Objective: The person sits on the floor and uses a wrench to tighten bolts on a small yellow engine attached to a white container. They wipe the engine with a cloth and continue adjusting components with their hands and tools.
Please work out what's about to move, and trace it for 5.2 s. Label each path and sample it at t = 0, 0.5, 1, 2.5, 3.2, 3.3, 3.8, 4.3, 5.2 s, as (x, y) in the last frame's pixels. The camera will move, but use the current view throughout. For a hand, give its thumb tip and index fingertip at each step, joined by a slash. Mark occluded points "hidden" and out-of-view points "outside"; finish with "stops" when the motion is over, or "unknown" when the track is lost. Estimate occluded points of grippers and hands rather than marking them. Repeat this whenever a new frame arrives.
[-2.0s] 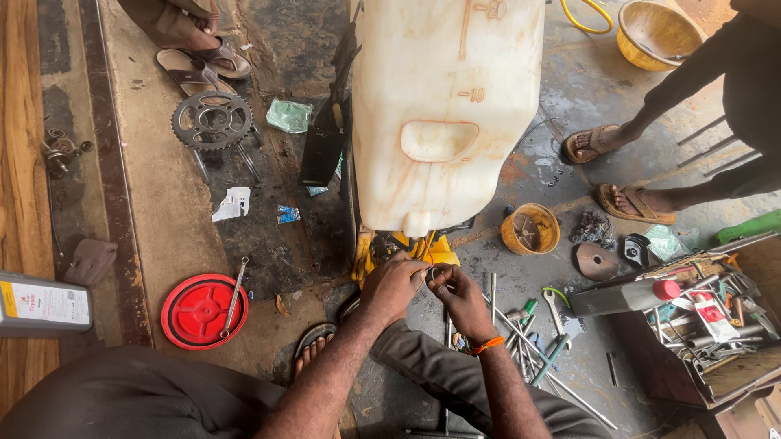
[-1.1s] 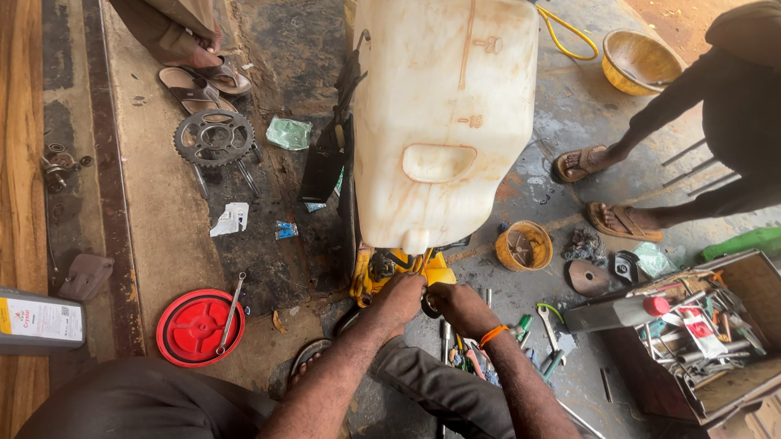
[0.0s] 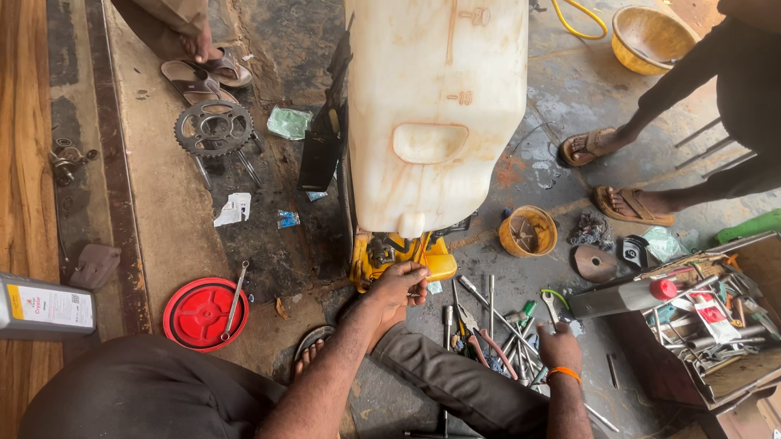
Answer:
left hand: (429, 269)/(433, 272) (416, 279)/(413, 273) (395, 279)/(391, 258) (394, 265)/(381, 271) (391, 262)/(385, 269) (390, 263)/(384, 269) (388, 264)/(381, 267) (389, 264)/(384, 270) (377, 284)/(368, 277)
right hand: (537, 319)/(556, 318) (435, 288)/(430, 286) (410, 254)/(418, 259) (424, 250)/(415, 253) (402, 272)/(403, 260) (398, 283)/(393, 261) (410, 281)/(400, 262) (407, 280)/(401, 268) (416, 341)/(415, 328)

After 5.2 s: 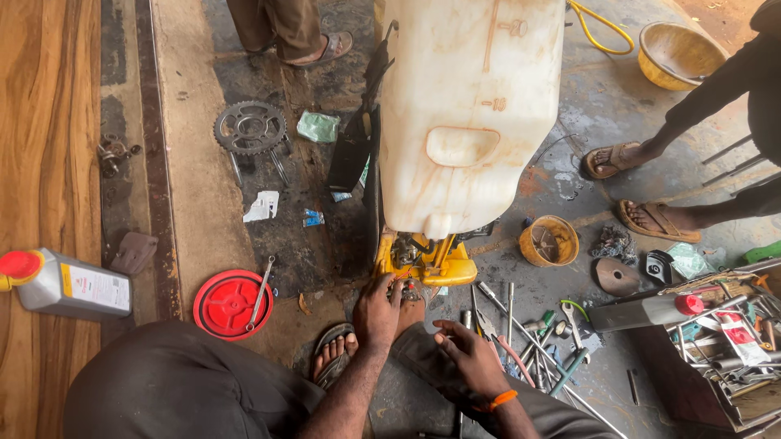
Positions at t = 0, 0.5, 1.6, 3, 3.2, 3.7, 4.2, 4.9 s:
light blue plastic packet: hidden hidden hidden hidden hidden outside outside (659, 431)
left hand: (401, 282)/(392, 276) (396, 278)/(387, 275) (419, 275)/(408, 284) (455, 140)/(387, 100) (408, 211)/(362, 189) unknown
right hand: (438, 339)/(437, 328) (437, 339)/(439, 331) (426, 288)/(422, 272) (442, 382)/(449, 344) (443, 381)/(449, 343) (647, 404)/(651, 390) (401, 313)/(403, 304) (378, 308)/(377, 306)

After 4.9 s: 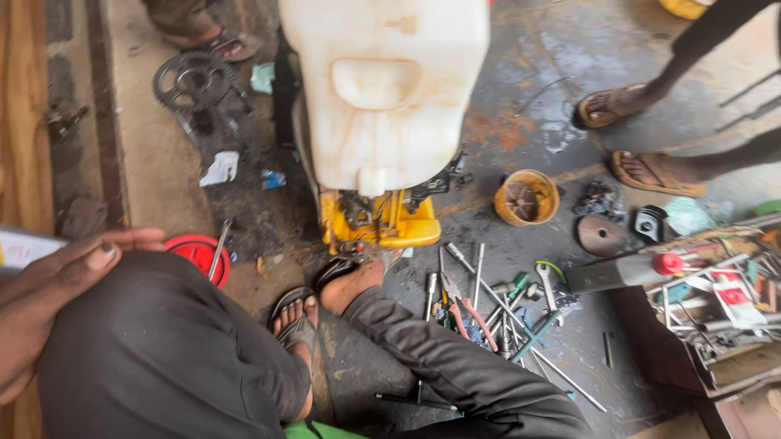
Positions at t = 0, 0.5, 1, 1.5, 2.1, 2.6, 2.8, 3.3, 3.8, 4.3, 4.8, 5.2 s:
light blue plastic packet: (625, 401) (516, 365) (315, 357) (333, 298) (324, 307) (333, 358) (335, 352) (338, 304) (257, 223) (306, 252) (331, 285) (338, 278)
thin black control cable: hidden hidden hidden hidden hidden hidden hidden hidden (202, 294) (265, 331) (354, 309) (410, 295)
pliers with pink handles: (460, 305) (460, 305) (460, 305) (496, 294) (481, 283) stops
left hand: (107, 246)/(155, 238) (461, 339)/(455, 208) (326, 330)/(320, 323) (299, 263)/(304, 258) (284, 262)/(280, 259) (314, 285)/(312, 273) (320, 295)/(331, 280) (310, 267)/(311, 256) (197, 157)/(195, 161) (242, 208)/(250, 214) (273, 249)/(272, 258) (269, 241)/(268, 256)
right hand: (328, 272)/(331, 269) outside/(623, 424) (423, 323)/(419, 312) (474, 300)/(479, 304) (418, 288)/(418, 281) (370, 305)/(376, 299) (359, 304)/(369, 300) (444, 282)/(447, 276) (294, 230)/(272, 247) (282, 341)/(283, 320) (290, 312)/(284, 308) (303, 276)/(296, 274)

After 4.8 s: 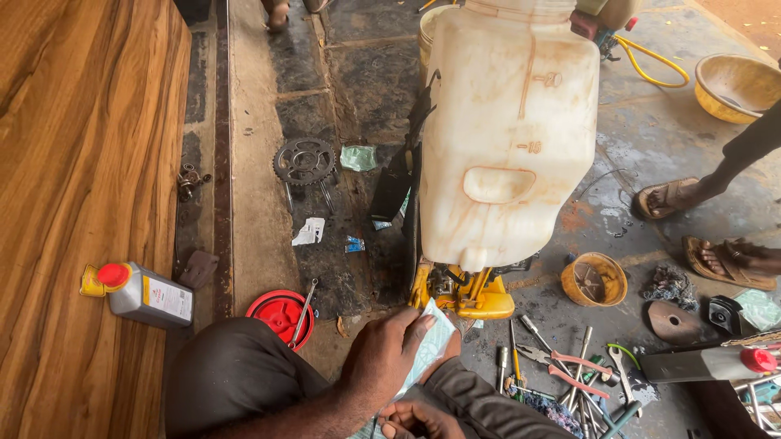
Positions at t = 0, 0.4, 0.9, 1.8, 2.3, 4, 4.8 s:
white tank sprayer with yellow engine base: (498, 171) (498, 171) (498, 171) (498, 171) (498, 171) (494, 154) (486, 148)
light blue plastic packet: (421, 351) (428, 344) (315, 147) (277, 201) stops
thin black control cable: (475, 378) (518, 369) (564, 360) (560, 333) (510, 402) (466, 401) (437, 360)
left hand: (429, 319)/(418, 326) (428, 312)/(418, 324) (326, 144)/(310, 134) (485, 332)/(482, 337) (489, 311)/(473, 310) (482, 123)/(457, 70) (421, 318)/(434, 321)
right hand: (403, 375)/(395, 371) (409, 341)/(399, 338) (565, 396)/(540, 385) (565, 325)/(592, 326) (494, 347)/(496, 333) (455, 338)/(449, 337) (441, 316)/(435, 316)

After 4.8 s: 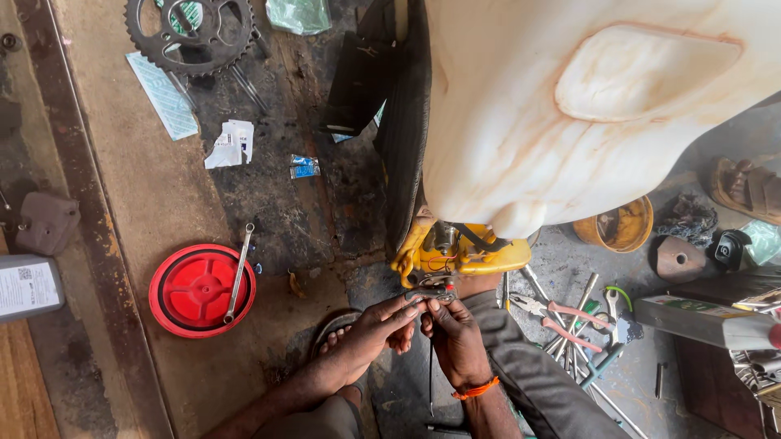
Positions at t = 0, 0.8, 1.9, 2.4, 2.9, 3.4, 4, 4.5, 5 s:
thin black control cable: (431, 366) (426, 371) hidden hidden (455, 365) (456, 368) (457, 373) (543, 304) (612, 318)
left hand: (410, 309)/(425, 302) (414, 308)/(428, 310) (437, 279)/(447, 296) (443, 279)/(458, 290) (448, 272)/(454, 291) (447, 279)/(454, 290) (447, 281)/(461, 297) (445, 278)/(454, 285) (447, 280)/(456, 297)
right hand: (436, 300)/(426, 299) (438, 302)/(429, 301) (449, 310)/(442, 298) (449, 311)/(448, 292) (457, 298)/(450, 287) (453, 294)/(450, 284) (461, 295)/(455, 288) (498, 304)/(495, 289) (508, 304)/(497, 292)

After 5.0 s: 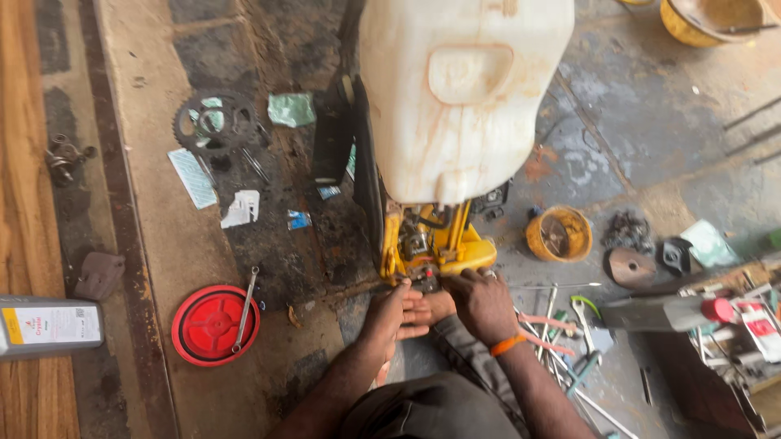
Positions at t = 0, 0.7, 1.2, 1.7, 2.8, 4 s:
thin black control cable: (531, 287) (500, 284) (480, 292) (471, 282) hidden hidden
left hand: (406, 278)/(419, 296) (408, 309)/(419, 325) (398, 306)/(409, 332) (415, 270)/(421, 310) (391, 313)/(397, 303) (413, 308)/(419, 285)
right hand: (453, 289)/(444, 281) (452, 300)/(449, 294) (450, 306)/(445, 302) (456, 291)/(452, 287) (453, 309)/(458, 303) (439, 306)/(433, 298)

